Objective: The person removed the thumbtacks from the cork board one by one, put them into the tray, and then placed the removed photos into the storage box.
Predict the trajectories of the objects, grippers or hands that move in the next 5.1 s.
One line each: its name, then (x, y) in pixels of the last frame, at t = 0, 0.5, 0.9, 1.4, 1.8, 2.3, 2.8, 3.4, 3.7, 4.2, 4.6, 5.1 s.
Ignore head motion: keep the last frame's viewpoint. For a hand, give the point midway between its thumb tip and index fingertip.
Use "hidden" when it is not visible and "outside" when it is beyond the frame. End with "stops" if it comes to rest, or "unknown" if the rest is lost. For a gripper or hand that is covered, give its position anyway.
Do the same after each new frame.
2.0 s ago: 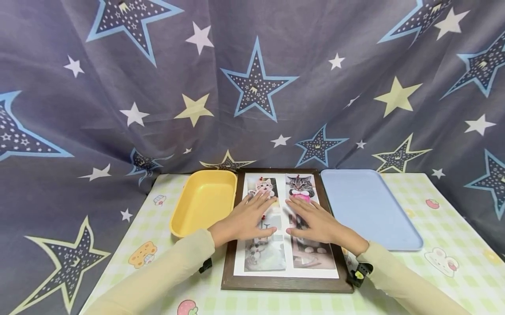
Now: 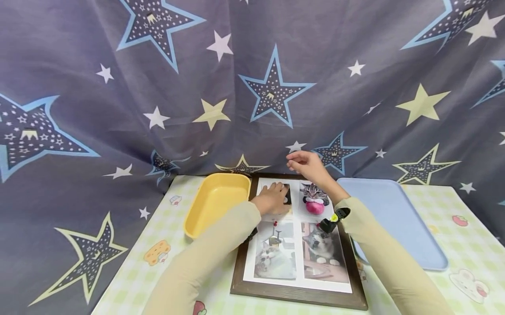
right hand: (282, 161) (276, 170) (272, 177) (268, 183) stops

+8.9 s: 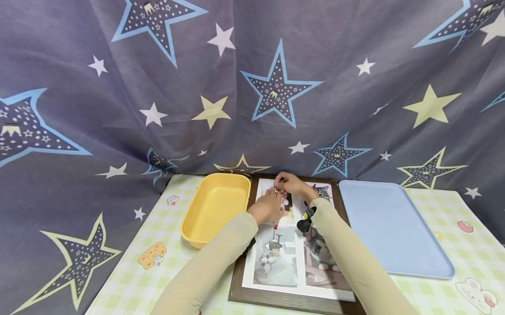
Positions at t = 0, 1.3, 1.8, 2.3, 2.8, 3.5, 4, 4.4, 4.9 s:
red thumbtack: (275, 186) (277, 186) (276, 186) (277, 185) (287, 185) (320, 180) (350, 181) (354, 183) (352, 187)
right hand: (270, 184) (270, 184) (269, 185) (270, 182) (279, 178) (313, 175) (340, 175) (345, 178) (343, 183)

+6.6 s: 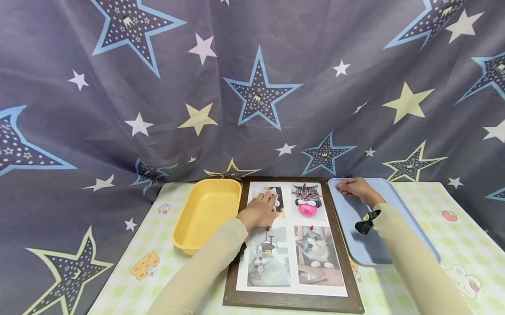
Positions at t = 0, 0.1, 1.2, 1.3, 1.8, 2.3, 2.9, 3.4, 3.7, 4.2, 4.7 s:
right hand: (330, 186) (329, 186) (329, 186) (328, 186) (328, 186) (329, 186) (329, 186) (328, 186) (327, 184) (301, 173) (281, 185)

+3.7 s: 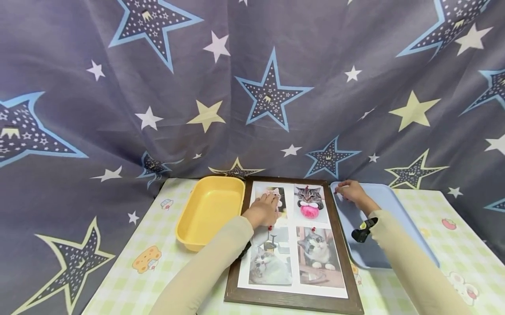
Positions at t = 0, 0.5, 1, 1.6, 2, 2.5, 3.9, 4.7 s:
right hand: (330, 187) (305, 175) (285, 186) (279, 188) (279, 187) (278, 187) (276, 197) (275, 196)

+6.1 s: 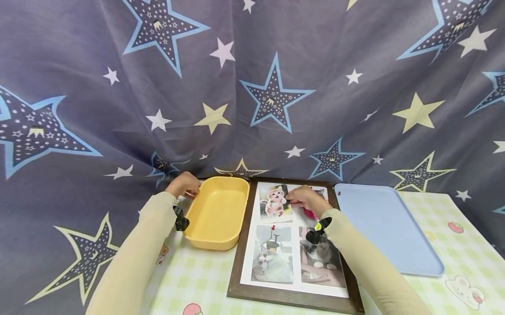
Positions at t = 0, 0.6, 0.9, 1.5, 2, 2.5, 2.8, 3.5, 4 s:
pinkish kitten photo: (275, 201) (275, 201) (277, 199) (279, 190) (276, 185) (271, 182) (269, 181) (262, 178) (260, 180)
right hand: (279, 197) (281, 195) (282, 193) (286, 186) (284, 180) (278, 178) (276, 175) (270, 174) (267, 173)

